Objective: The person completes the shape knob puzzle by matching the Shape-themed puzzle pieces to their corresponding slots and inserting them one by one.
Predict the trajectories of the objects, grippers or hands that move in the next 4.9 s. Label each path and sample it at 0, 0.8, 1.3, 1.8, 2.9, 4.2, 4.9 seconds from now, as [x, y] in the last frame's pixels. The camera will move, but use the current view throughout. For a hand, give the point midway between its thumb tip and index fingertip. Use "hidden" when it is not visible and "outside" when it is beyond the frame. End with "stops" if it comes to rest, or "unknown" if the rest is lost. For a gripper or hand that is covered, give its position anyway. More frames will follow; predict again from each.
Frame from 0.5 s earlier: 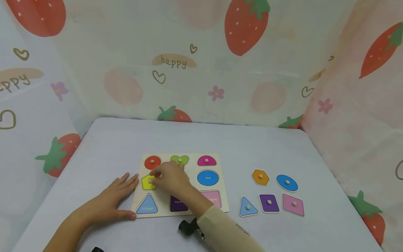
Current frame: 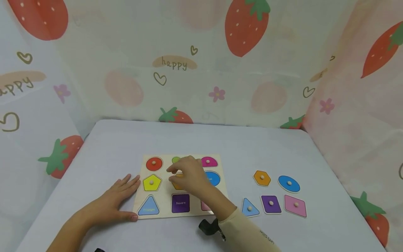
right hand: [168, 171] [221, 169] [247, 167] [254, 169] stops

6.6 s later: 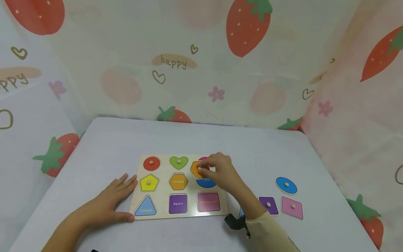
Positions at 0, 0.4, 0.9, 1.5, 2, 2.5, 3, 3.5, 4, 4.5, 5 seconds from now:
orange hexagon puzzle piece: [200, 169] [187, 171] [181, 176] [179, 181] stops
right hand: [196, 166] [184, 168] [179, 172] [177, 176] [175, 176] [175, 176] [177, 173] [193, 165] [219, 162] [249, 162] [265, 163]

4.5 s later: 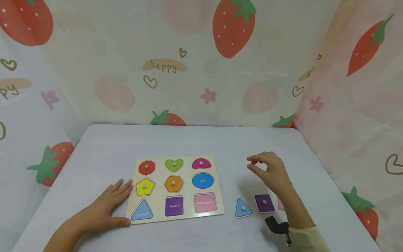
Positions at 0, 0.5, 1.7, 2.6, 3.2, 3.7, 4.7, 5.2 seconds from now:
blue oval puzzle piece: [281, 182] [281, 182] [282, 182] [282, 182] [274, 177] [268, 173] [245, 167] [229, 168]
right hand: [242, 160] [259, 161] [272, 175] [272, 177] [267, 173] [261, 169] [238, 165] [224, 164]

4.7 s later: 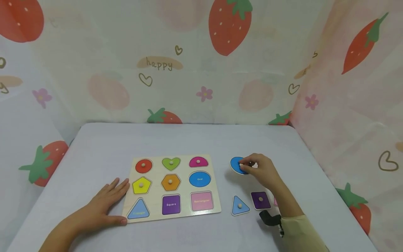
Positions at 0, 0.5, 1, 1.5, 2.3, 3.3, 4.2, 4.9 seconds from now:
blue oval puzzle piece: [241, 165] [226, 166] [212, 169] [203, 175] [199, 178] stops
right hand: [235, 163] [221, 163] [208, 166] [200, 171] [196, 174] [197, 174] [215, 172] [232, 187]

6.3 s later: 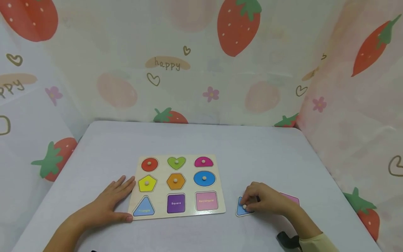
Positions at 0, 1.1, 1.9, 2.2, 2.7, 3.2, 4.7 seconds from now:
light blue triangle puzzle piece: [244, 206] [239, 197] [221, 183] [214, 181] [201, 180] [191, 180] [152, 195]
right hand: [238, 201] [233, 194] [216, 180] [211, 178] [200, 177] [190, 177] [152, 190]

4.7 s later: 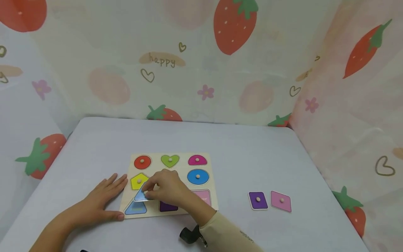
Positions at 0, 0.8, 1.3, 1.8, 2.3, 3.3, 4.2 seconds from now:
light blue triangle puzzle piece: [145, 193] [135, 205] stops
right hand: [145, 189] [136, 199] [136, 200] [136, 201] [145, 189] [199, 179] [230, 179]

